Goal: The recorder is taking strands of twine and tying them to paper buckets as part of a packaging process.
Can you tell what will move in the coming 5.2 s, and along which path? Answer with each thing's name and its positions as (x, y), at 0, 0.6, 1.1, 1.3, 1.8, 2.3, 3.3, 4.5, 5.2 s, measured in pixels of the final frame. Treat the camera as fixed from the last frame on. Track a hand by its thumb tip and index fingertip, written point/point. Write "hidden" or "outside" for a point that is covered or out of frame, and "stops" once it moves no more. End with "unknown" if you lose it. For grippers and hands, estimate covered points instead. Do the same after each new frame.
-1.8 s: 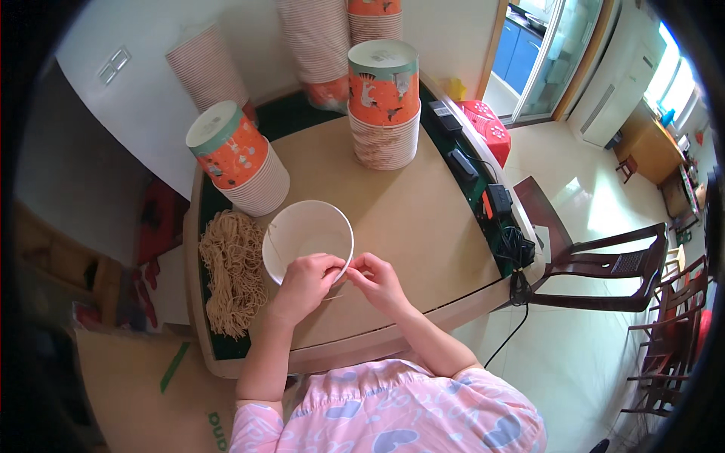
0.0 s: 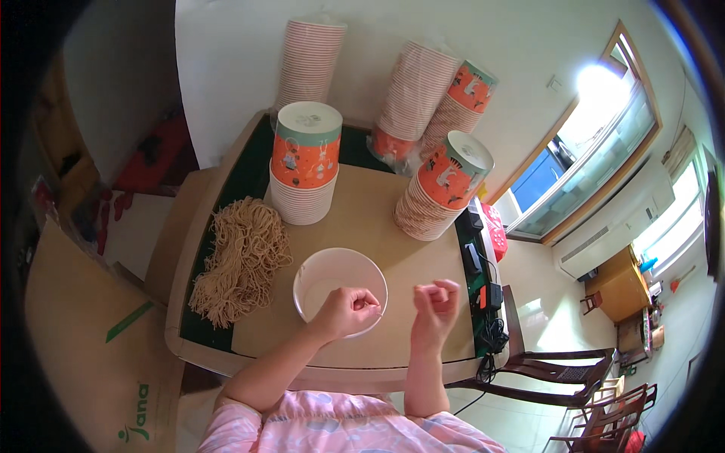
strand of tan twine: (387, 306) (384, 303) (384, 303) (382, 304) (386, 303) (380, 305) (377, 305) (370, 314) (369, 316)
left hand: (377, 310)/(374, 309) (376, 308)/(373, 308) (380, 307)/(376, 306) (383, 308)/(377, 306) (382, 307)/(379, 304) (380, 294)/(375, 303) (376, 303)/(374, 305) (366, 307)/(362, 307) (367, 310)/(365, 309)
right hand: (413, 291)/(434, 282) (396, 304)/(393, 297) (396, 304)/(393, 296) (390, 307)/(389, 303) (392, 301)/(399, 299) (373, 316)/(379, 313) (381, 305)/(382, 308) (367, 324)/(375, 318) (370, 321)/(373, 317)

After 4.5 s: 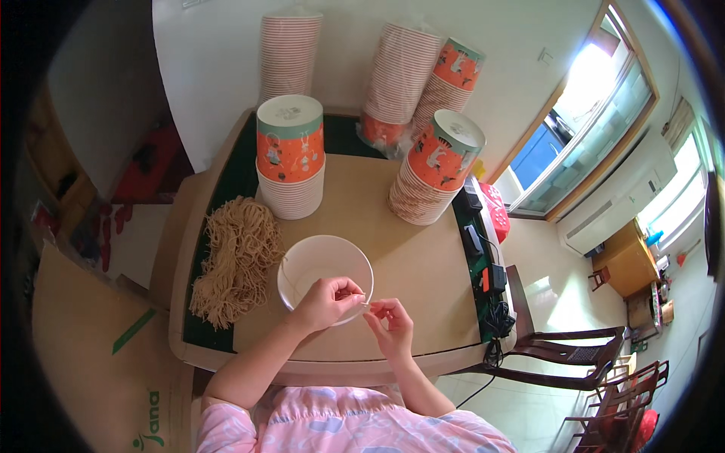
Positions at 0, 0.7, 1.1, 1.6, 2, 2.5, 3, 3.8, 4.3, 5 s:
strand of tan twine: (367, 305) (366, 306) (371, 301) (369, 302) (364, 300) (365, 299) (357, 298) (348, 296) stops
left hand: (362, 298)/(359, 298) (364, 301)/(362, 299) (366, 313)/(364, 311) (365, 308)/(362, 305) (359, 302)/(358, 298) (359, 304)/(357, 300) (351, 298)/(350, 296) (345, 300)/(345, 293) (343, 302)/(343, 298) (342, 300)/(340, 299)
right hand: (365, 314)/(373, 308) (368, 311)/(371, 307) (374, 300)/(372, 298) (370, 308)/(367, 302) (368, 302)/(366, 300) (369, 302)/(367, 299) (360, 305)/(363, 293) (354, 302)/(355, 296) (352, 303)/(354, 300) (349, 306)/(349, 301)

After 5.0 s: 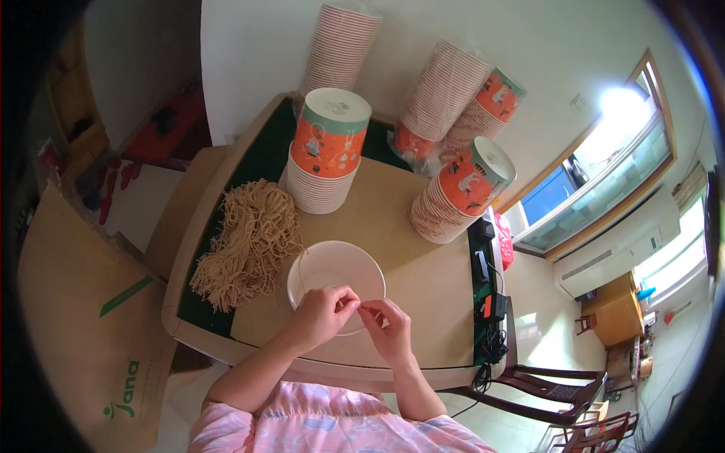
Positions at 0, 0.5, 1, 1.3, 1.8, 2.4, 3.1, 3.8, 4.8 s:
orange and green paper bucket: (335, 284) (339, 290) (339, 285) (338, 287) (337, 284) (333, 280) (339, 278) (511, 138) (479, 173)
strand of tan twine: (360, 305) (368, 307) (367, 301) (367, 302) (380, 306) (389, 298) hidden hidden hidden
left hand: (357, 304)/(355, 303) (362, 307)/(355, 317) (365, 305)/(364, 291) (365, 299)/(361, 298) (374, 307)/(369, 308) (385, 307)/(384, 307) (320, 237)/(313, 234) (339, 359)/(338, 352) (300, 410)/(296, 409)
right hand: (361, 311)/(363, 307) (370, 308)/(369, 306) (371, 306)/(373, 302) (371, 308)/(373, 305) (382, 307)/(385, 302) (381, 302)/(386, 295) (365, 264)/(362, 261) (541, 161)/(544, 138) (507, 156)/(509, 142)

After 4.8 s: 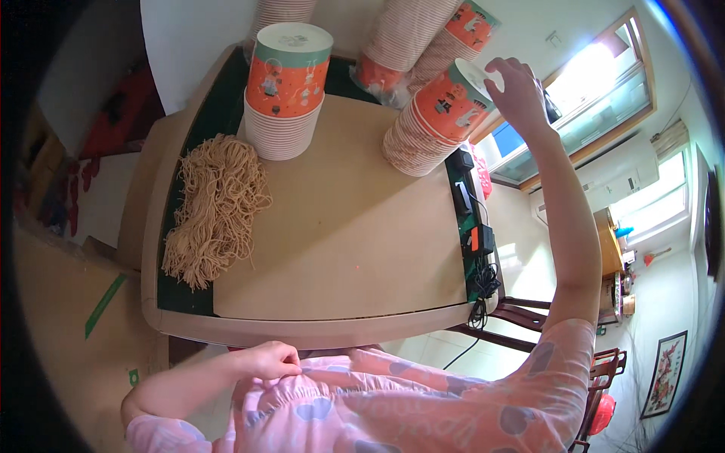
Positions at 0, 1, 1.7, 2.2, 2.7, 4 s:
orange and green paper bucket: (288, 70) (291, 79) (320, 54) (321, 204) (318, 231) (320, 231)
left hand: (302, 378)/(298, 377) (245, 108)/(245, 114) (248, 60)/(250, 61) (227, 189)/(226, 182) (205, 188)/(200, 188) (279, 308)/(275, 308)
right hand: (489, 82)/(490, 68) (331, 97)/(328, 102) (355, 60)/(347, 60) (370, 226)/(373, 213) (357, 274)/(357, 263) (321, 327)/(313, 329)

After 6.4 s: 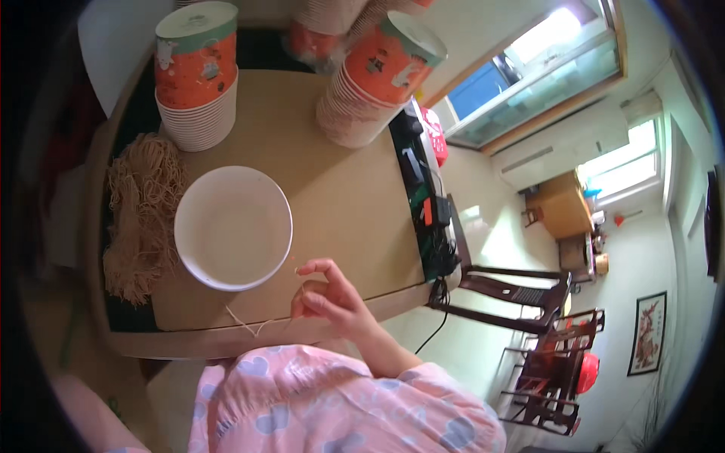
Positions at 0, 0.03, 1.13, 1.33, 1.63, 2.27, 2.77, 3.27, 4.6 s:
orange and green paper bucket: (233, 228) (233, 228) (232, 208) (238, 201) (240, 198) (246, 202) (247, 202) (249, 207) (253, 207)
strand of tan twine: (265, 324) (266, 323) (274, 323) (277, 321) (288, 315) (280, 273) (285, 281) (287, 278) (278, 271)
right hand: (307, 294)/(300, 274) (306, 296)/(301, 274) (278, 249)/(273, 242) (284, 243)/(279, 233) (278, 253)/(276, 244) (284, 257)/(292, 256) (283, 254)/(289, 253) (305, 244)/(306, 239) (297, 242)/(297, 221)

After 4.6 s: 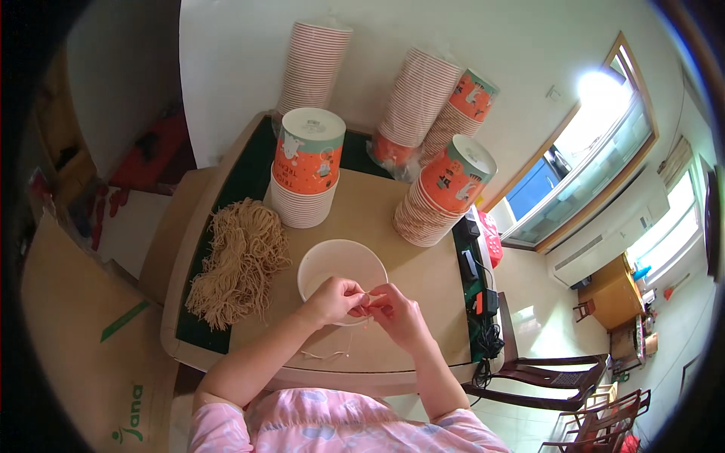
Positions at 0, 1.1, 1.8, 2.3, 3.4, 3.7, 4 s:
orange and green paper bucket: (341, 280) (340, 277) (344, 284) (331, 289) stops
strand of tan twine: (352, 331) (341, 321) (340, 323) (356, 324) (381, 311) (378, 304) (377, 306)
left hand: (366, 295)/(366, 302) (376, 293)/(375, 307) (374, 297)/(371, 304) (377, 292)/(377, 299) (379, 313)/(375, 313) (377, 307)/(374, 307) (372, 308)/(368, 308)
right hand: (372, 311)/(375, 295) (386, 303)/(386, 298) (372, 308)/(375, 304) (380, 307)/(392, 305) (387, 310)/(396, 298) (380, 310)/(394, 292) (378, 308)/(394, 293)

